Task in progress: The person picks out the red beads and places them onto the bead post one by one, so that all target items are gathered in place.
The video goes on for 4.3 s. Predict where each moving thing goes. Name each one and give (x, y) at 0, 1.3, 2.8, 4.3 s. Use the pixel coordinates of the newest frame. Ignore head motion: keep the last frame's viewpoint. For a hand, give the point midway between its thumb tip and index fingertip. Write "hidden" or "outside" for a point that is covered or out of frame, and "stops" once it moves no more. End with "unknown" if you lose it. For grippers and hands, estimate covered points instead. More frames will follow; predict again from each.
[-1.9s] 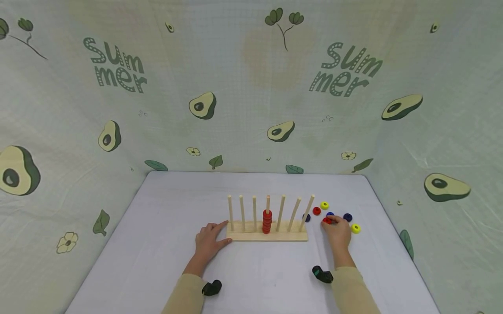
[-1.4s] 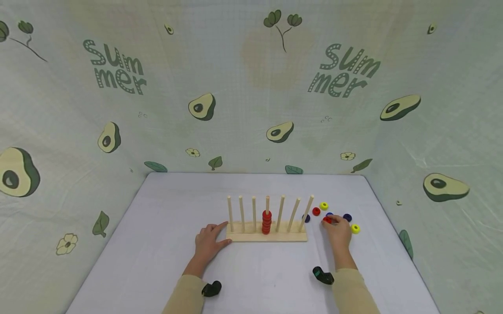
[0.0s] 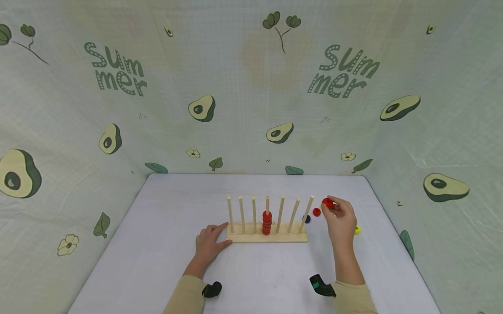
red ring-shaped bead: (328, 202) (287, 200) (268, 198) (267, 197)
right hand: (330, 202) (286, 202) (268, 200) (267, 200)

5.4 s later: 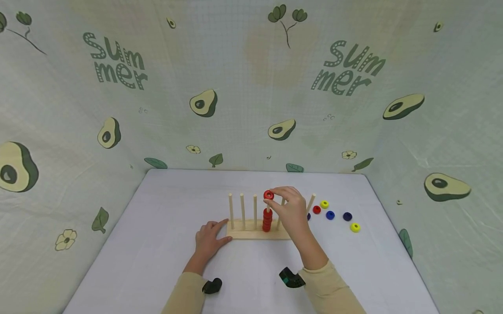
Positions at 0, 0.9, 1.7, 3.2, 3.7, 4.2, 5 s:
red ring-shaped bead: (269, 195) (269, 195) (268, 196) (268, 208) stops
right hand: (268, 197) (268, 198) (268, 198) (278, 199) (297, 199) (311, 199) (319, 200)

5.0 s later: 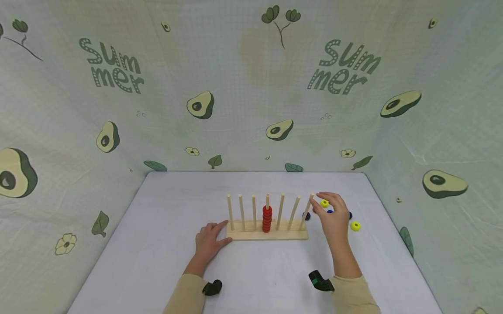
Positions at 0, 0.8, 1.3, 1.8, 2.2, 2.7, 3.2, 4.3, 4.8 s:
right hand: (317, 199) (322, 204) (322, 209) stops

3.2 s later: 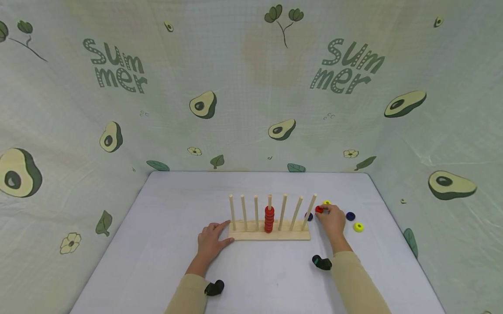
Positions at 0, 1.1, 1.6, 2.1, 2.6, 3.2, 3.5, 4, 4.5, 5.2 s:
red ring-shaped bead: (319, 209) (320, 209) (320, 207) (321, 203) (322, 198) (323, 190) (320, 186) (307, 184) (294, 187) (283, 191)
right hand: (322, 213) (322, 212) (323, 210) (325, 205) (326, 199) (327, 190) (325, 187) (311, 185) (296, 189) (284, 192)

